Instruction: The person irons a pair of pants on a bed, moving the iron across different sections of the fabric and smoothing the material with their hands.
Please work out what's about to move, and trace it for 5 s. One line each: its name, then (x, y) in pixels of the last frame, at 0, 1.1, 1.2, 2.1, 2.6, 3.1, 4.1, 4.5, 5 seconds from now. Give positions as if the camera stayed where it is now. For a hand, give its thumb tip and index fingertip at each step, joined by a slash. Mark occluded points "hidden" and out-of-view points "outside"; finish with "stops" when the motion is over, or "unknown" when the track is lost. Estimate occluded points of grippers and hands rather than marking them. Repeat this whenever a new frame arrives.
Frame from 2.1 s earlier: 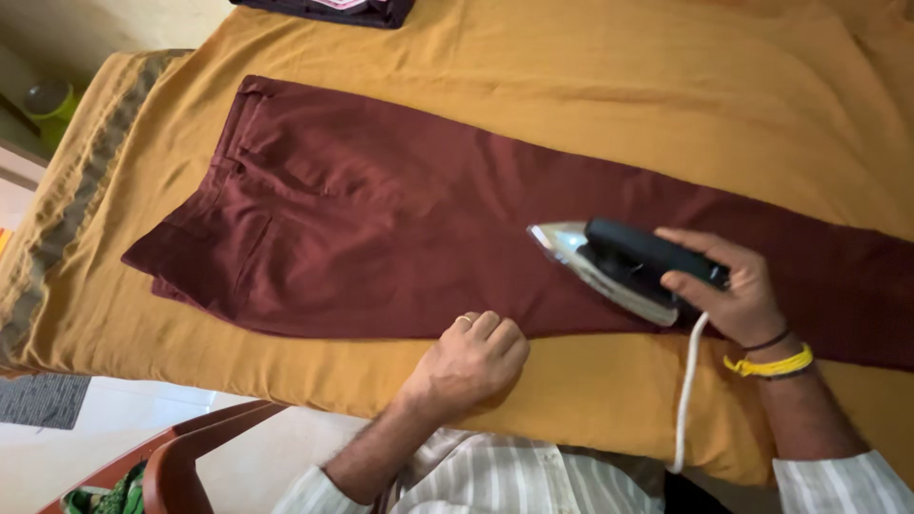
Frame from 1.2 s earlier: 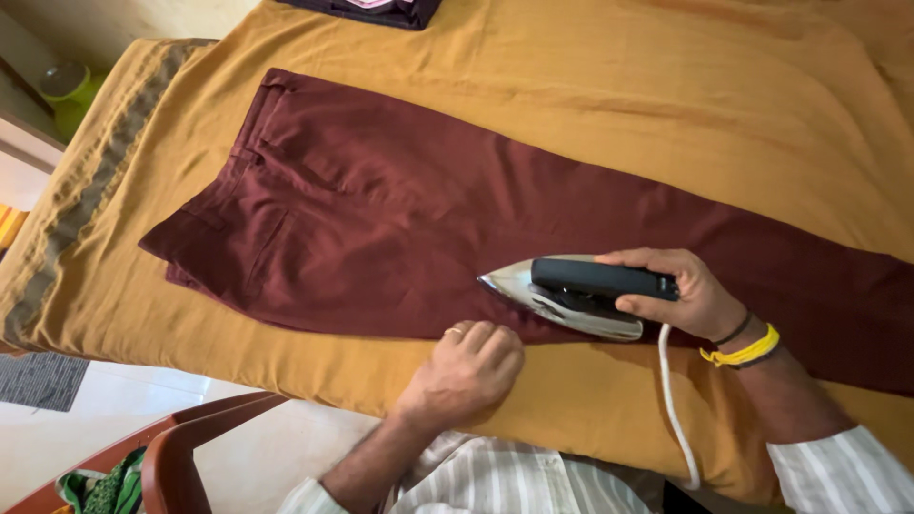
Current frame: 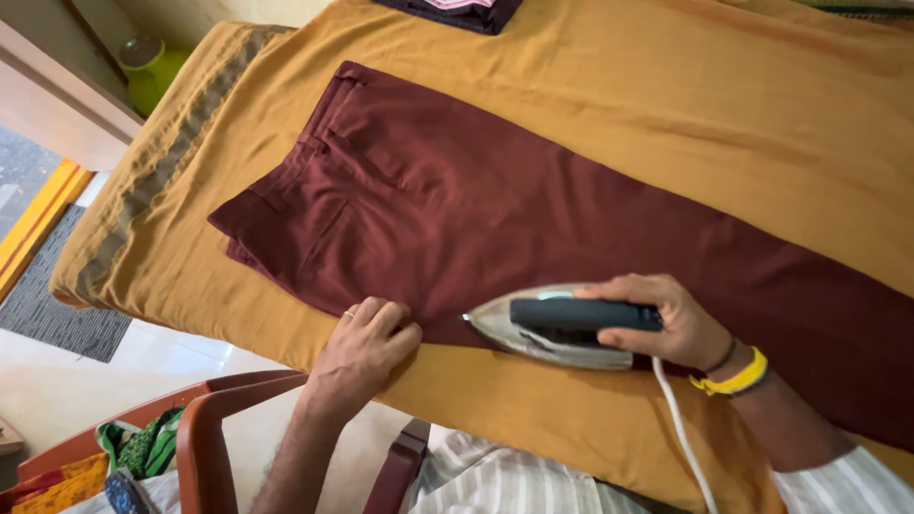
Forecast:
steel clothes iron with black handle: (563, 326) (495, 314) (499, 323) (493, 312) (501, 367) (522, 336) (579, 350) (576, 343) (654, 336)
left hand: (413, 349)/(417, 335) (370, 264)/(380, 221) (370, 261)/(385, 225) (571, 340)/(583, 321) (609, 361)/(608, 340) (437, 231)/(415, 212) (409, 284)/(383, 229) (398, 271)/(382, 221) (535, 327)/(524, 269)
right hand: (603, 340)/(581, 298) (526, 328)/(511, 285) (534, 341)/(514, 299) (527, 331)/(506, 287) (534, 391)/(513, 346) (562, 354)/(542, 310) (619, 366)/(600, 321) (624, 365)/(604, 322) (691, 359)/(692, 313)

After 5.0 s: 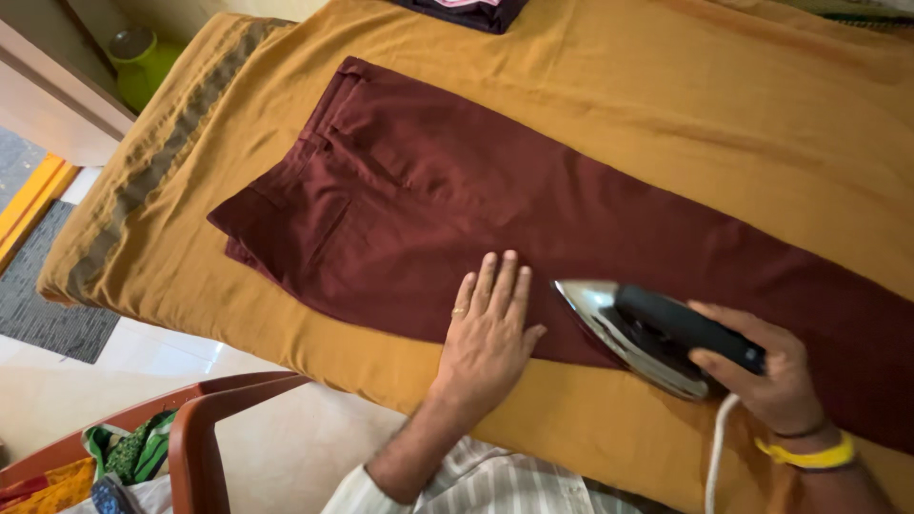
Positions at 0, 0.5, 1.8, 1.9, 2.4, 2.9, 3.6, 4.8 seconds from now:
steel clothes iron with black handle: (658, 337) (624, 275) (557, 154) (555, 148) (597, 151) (613, 286) (667, 305) (766, 256)
left hand: (542, 327)/(530, 268) (537, 338)/(546, 288) (587, 335)/(586, 274) (587, 332)/(586, 268) (527, 232)/(525, 180) (525, 234)/(548, 195) (575, 237)/(573, 186) (671, 254)/(682, 206)
right hand: (695, 359)/(697, 314) (652, 291)/(659, 249) (572, 154)/(587, 118) (571, 152)/(588, 113) (607, 152)/(628, 115) (630, 313)/(641, 263) (678, 334)/(702, 283) (778, 280)/(818, 227)

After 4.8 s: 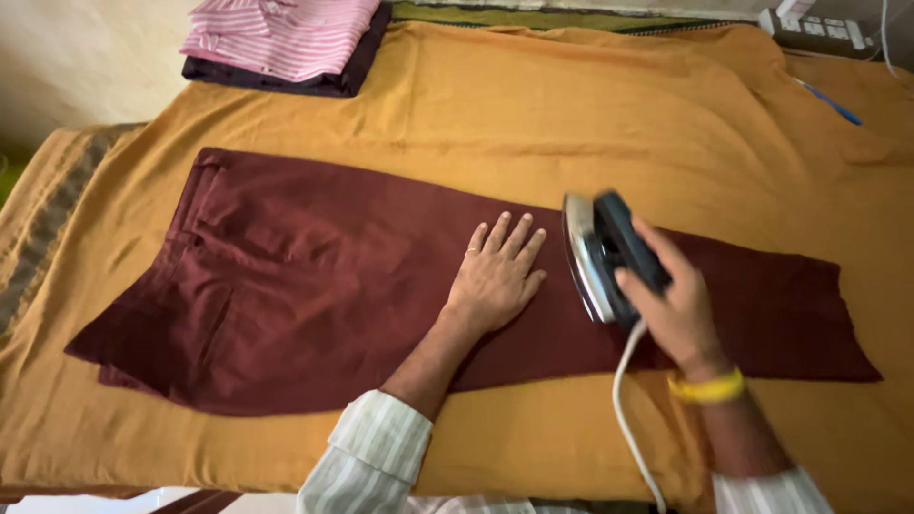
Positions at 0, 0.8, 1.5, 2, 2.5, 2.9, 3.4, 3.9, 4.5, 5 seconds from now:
steel clothes iron with black handle: (608, 257) (672, 258) (752, 243) (793, 292) (823, 318) (836, 258) (849, 361) (836, 259) (785, 246) (738, 369)
left hand: (540, 273)/(537, 229) (606, 267)/(600, 218) (676, 280)/(674, 230) (726, 281)/(728, 231) (734, 291)/(743, 242) (751, 318)/(741, 238) (751, 329)/(739, 243) (651, 330)/(651, 248) (634, 319)/(629, 237) (629, 294)/(614, 225)
right hand: (623, 275)/(637, 223) (682, 276)/(704, 225) (759, 252)/(795, 207) (801, 304)/(844, 267) (827, 341)/(873, 302) (847, 265)/(896, 233) (860, 380)/(911, 338) (849, 266)/(891, 227) (797, 251)/(833, 213) (757, 395)/(790, 347)

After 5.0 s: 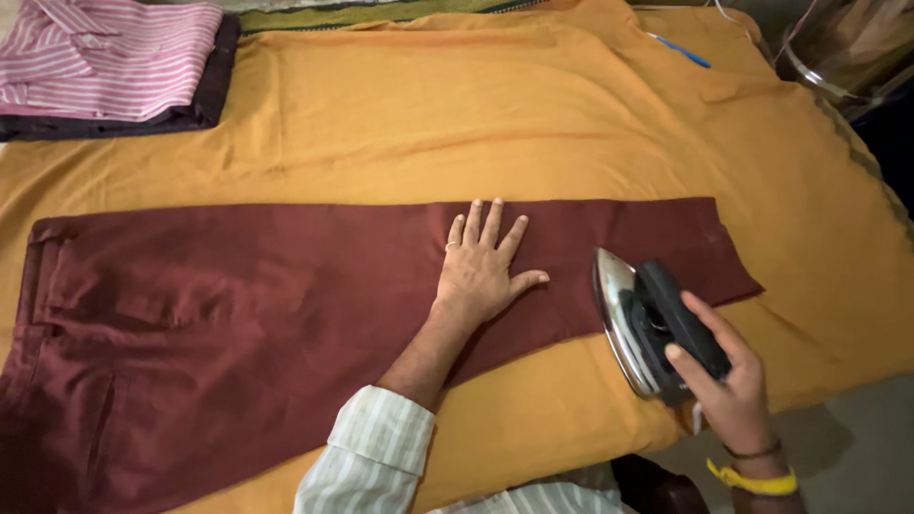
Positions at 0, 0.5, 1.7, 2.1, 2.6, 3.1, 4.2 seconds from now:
steel clothes iron with black handle: (653, 326) (630, 222) (571, 304) (531, 221) (511, 258) (475, 330) (348, 244)
left hand: (549, 278)/(522, 214) (544, 282)/(508, 214) (485, 249)/(474, 208) (424, 239)/(400, 196) (423, 285)/(420, 238) (360, 248)/(341, 207) (257, 220)/(235, 188)
right hand: (673, 346)/(690, 296) (641, 230)/(660, 183) (587, 325)/(597, 272) (540, 234)/(549, 179) (525, 267)/(527, 217) (502, 348)/(486, 296) (358, 253)/(350, 197)

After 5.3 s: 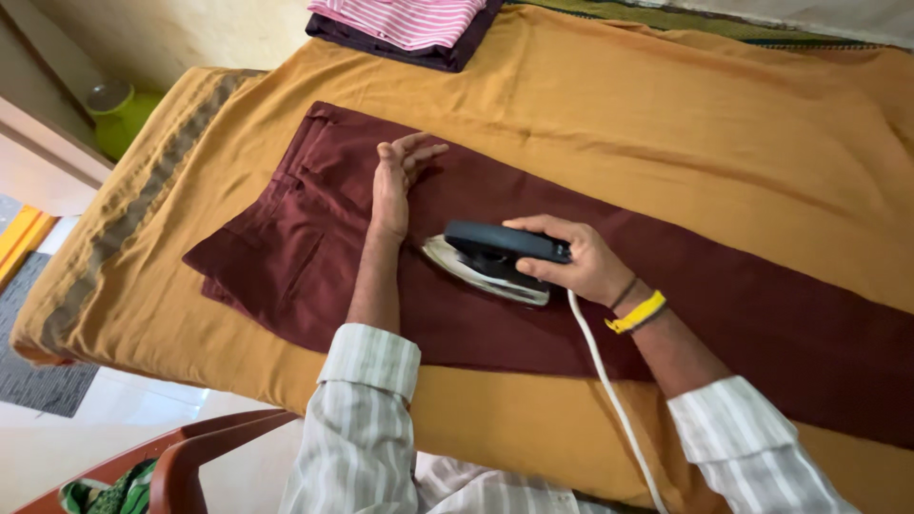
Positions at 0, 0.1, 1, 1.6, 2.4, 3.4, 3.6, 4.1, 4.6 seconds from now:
steel clothes iron with black handle: (494, 261) (488, 262) (459, 314) (592, 340) (611, 356) (714, 286) (724, 257) (793, 323) (816, 395)
left hand: (377, 147)/(422, 133) (384, 144)/(428, 135) (478, 211)/(493, 178) (509, 201)/(494, 165) (555, 241)/(561, 203) (641, 285)/(647, 243) (650, 280)/(657, 236) (661, 299)/(659, 237) (663, 347)/(677, 269)
right hand: (520, 268)/(509, 228) (512, 268)/(501, 231) (490, 320)/(471, 279) (612, 365)/(626, 321) (625, 387)/(641, 337) (720, 304)/(750, 256) (725, 271)/(760, 220) (797, 337)/(852, 297) (881, 441)/(890, 388)

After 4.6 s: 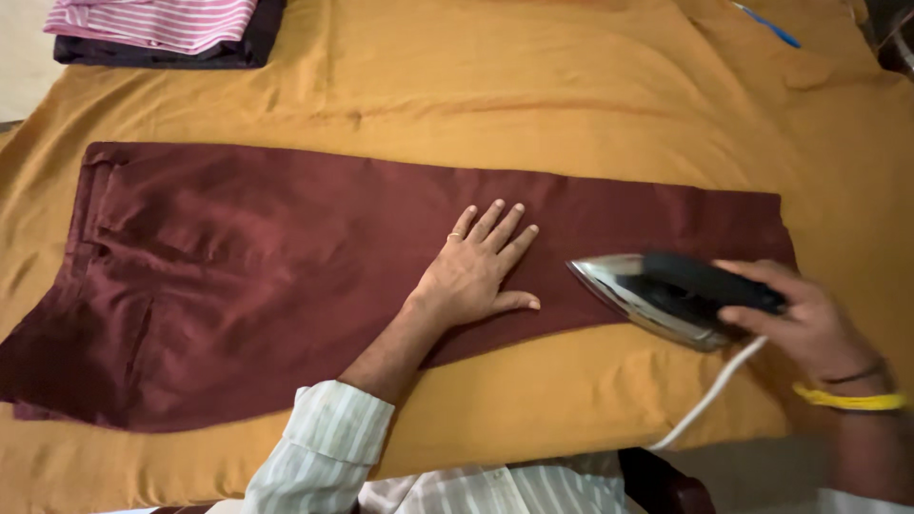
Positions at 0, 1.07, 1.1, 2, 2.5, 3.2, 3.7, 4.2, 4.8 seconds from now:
steel clothes iron with black handle: (677, 296) (382, 396) (378, 397) (450, 349) (572, 318) (401, 376) (647, 291) (415, 381) (498, 241)
left hand: (538, 305)/(528, 225) (374, 284)/(375, 240) (368, 281)/(372, 238) (383, 286)/(381, 246) (386, 289)/(379, 249) (371, 274)/(381, 247) (372, 275)/(380, 249) (361, 266)/(372, 234) (378, 272)/(376, 238)
right hand: (732, 317)/(726, 269) (434, 404)/(405, 365) (429, 407)/(399, 367) (496, 355)/(473, 321) (621, 329)/(605, 290) (440, 391)/(417, 347) (688, 295)/(681, 260) (458, 401)/(444, 356) (489, 295)/(526, 222)

